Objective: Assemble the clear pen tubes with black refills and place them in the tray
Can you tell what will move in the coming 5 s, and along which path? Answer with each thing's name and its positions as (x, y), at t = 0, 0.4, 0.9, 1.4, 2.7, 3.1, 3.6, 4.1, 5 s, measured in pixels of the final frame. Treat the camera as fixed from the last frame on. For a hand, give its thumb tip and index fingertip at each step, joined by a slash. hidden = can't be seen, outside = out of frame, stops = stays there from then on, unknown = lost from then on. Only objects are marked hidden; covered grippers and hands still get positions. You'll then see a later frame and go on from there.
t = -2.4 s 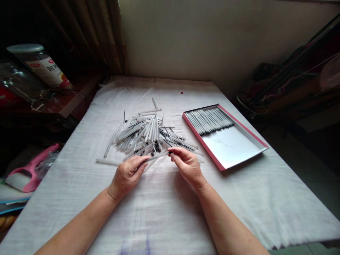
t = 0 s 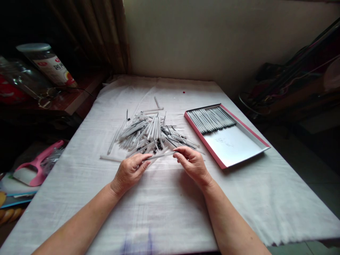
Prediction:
clear pen tube: (159, 156) (161, 157) (161, 155) (161, 156) (161, 159) (161, 158) (165, 155) (171, 149) (168, 155)
left hand: (148, 162)/(152, 156) (147, 161)/(151, 158) (147, 161)/(151, 157) (147, 161)/(151, 158) (147, 163)/(151, 160) (148, 162)/(149, 160) (144, 145)/(147, 143) (149, 141)/(150, 140) (153, 161)/(154, 156)
right hand: (175, 154)/(172, 153) (178, 151)/(177, 162) (178, 152)/(176, 155) (177, 153)/(175, 153) (176, 152)/(178, 164) (175, 152)/(176, 162) (177, 151)/(176, 157) (182, 148)/(181, 148) (183, 149)/(181, 150)

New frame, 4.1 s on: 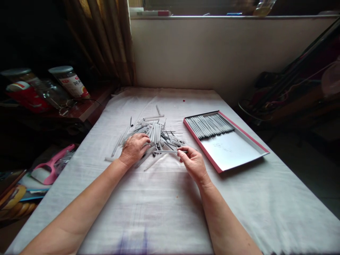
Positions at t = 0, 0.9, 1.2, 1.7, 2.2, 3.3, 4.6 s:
clear pen tube: (168, 152) (165, 157) (163, 161) (164, 167) (163, 166) (213, 124) hidden
left hand: (149, 145)/(150, 144) (151, 162)/(153, 159) (154, 167)/(155, 163) (155, 171)/(157, 168) (155, 167)/(156, 166) (147, 156)/(149, 155) (145, 158)/(145, 147)
right hand: (178, 150)/(177, 151) (178, 151)/(177, 153) (176, 157)/(174, 158) (172, 167)/(169, 170) (171, 166)/(169, 171) (213, 126)/(212, 126) (167, 153)/(165, 153)

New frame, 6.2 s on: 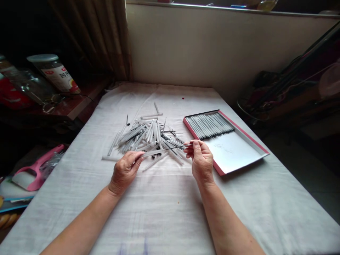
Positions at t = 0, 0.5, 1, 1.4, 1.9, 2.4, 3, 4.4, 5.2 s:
clear pen tube: (148, 154) (152, 154) (147, 152) (146, 151) (147, 151) (152, 155) (152, 156) (156, 157) (156, 156)
black pen refill: (176, 147) (155, 153) hidden hidden hidden hidden hidden hidden hidden
small black pen tip: hidden hidden hidden hidden (162, 146) (171, 152) (169, 153) stops
right hand: (196, 141)/(191, 143) (164, 158)/(162, 145) (158, 153)/(160, 155) (156, 149)/(158, 149) (161, 149)/(160, 148) (172, 153)/(171, 151) (170, 155)/(168, 152) (171, 156)/(169, 153) (171, 157)/(169, 156)

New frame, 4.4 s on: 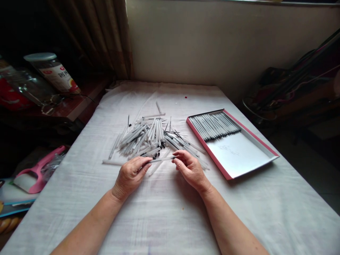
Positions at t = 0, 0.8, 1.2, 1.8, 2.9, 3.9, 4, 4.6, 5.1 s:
clear pen tube: (159, 160) (159, 159) (160, 161) (161, 158) (160, 161) (164, 159) (163, 161) (162, 164) (168, 152)
left hand: (149, 165)/(153, 161) (149, 163)/(153, 160) (148, 164)/(152, 160) (147, 162)/(148, 161) (137, 139)/(140, 141) (150, 162)/(150, 160) (151, 163)/(151, 162) (152, 165)/(152, 164) (150, 161)/(150, 153)
right hand: (174, 160)/(173, 156) (175, 160)/(172, 159) (175, 160)/(173, 164) (179, 155)/(177, 161) (173, 160)/(172, 160) (179, 158)/(178, 157) (178, 159)/(177, 159) (171, 165)/(166, 166) (181, 156)/(178, 156)

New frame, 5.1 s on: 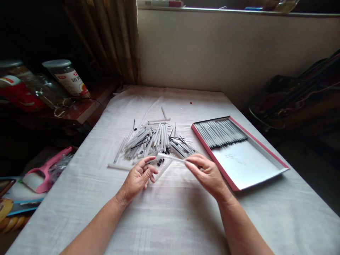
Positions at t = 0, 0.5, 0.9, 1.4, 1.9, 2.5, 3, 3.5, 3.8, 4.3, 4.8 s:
clear pen tube: (173, 159) (228, 131) (225, 131) hidden hidden hidden hidden hidden hidden hidden hidden
clear pen tube: hidden hidden hidden hidden hidden (167, 159) (157, 159) (155, 158) (156, 160) (156, 163) (152, 161)
black pen refill: hidden hidden hidden hidden hidden hidden (174, 131) (189, 136) (196, 149) (183, 151) hidden
left hand: (156, 167)/(155, 159) (156, 167)/(156, 164) (157, 169)/(157, 166) (156, 169)/(157, 166) (156, 169)/(157, 166) (151, 171)/(152, 161) (149, 168)/(153, 160) (146, 165)/(150, 158) (147, 166)/(152, 159) (150, 169)/(155, 163) (149, 166)/(150, 163)
right hand: (187, 163)/(184, 163) (230, 133)/(231, 134) (225, 134)/(224, 133) (217, 128)/(215, 125) (168, 154)/(164, 149) (184, 152)/(180, 150) (175, 139)/(175, 140) (189, 128)/(188, 123) (187, 150)/(183, 147) (174, 154)/(168, 155) (167, 161)/(166, 159)

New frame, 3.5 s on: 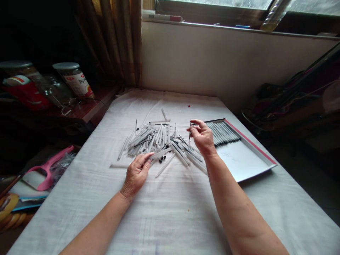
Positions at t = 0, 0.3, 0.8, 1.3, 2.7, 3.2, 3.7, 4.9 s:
clear pen tube: (158, 154) (160, 156) (159, 158) (155, 157) (166, 161) stops
black pen refill: (190, 135) (196, 145) (185, 147) hidden hidden hidden hidden hidden
small black pen tip: hidden hidden hidden (167, 156) (180, 160) stops
left hand: (150, 161)/(154, 154) (151, 161)/(155, 155) (154, 164)/(158, 159) (153, 161)/(153, 159) (155, 166)/(160, 162) (155, 166)/(160, 162) (156, 167)/(161, 163) (157, 168)/(159, 162)
right hand: (190, 127)/(188, 122) (188, 145)/(184, 144) (177, 148)/(171, 151) (169, 158)/(168, 156) (181, 161)/(177, 158) (180, 162)/(176, 159) (180, 163)/(176, 165) (182, 162)/(180, 161)

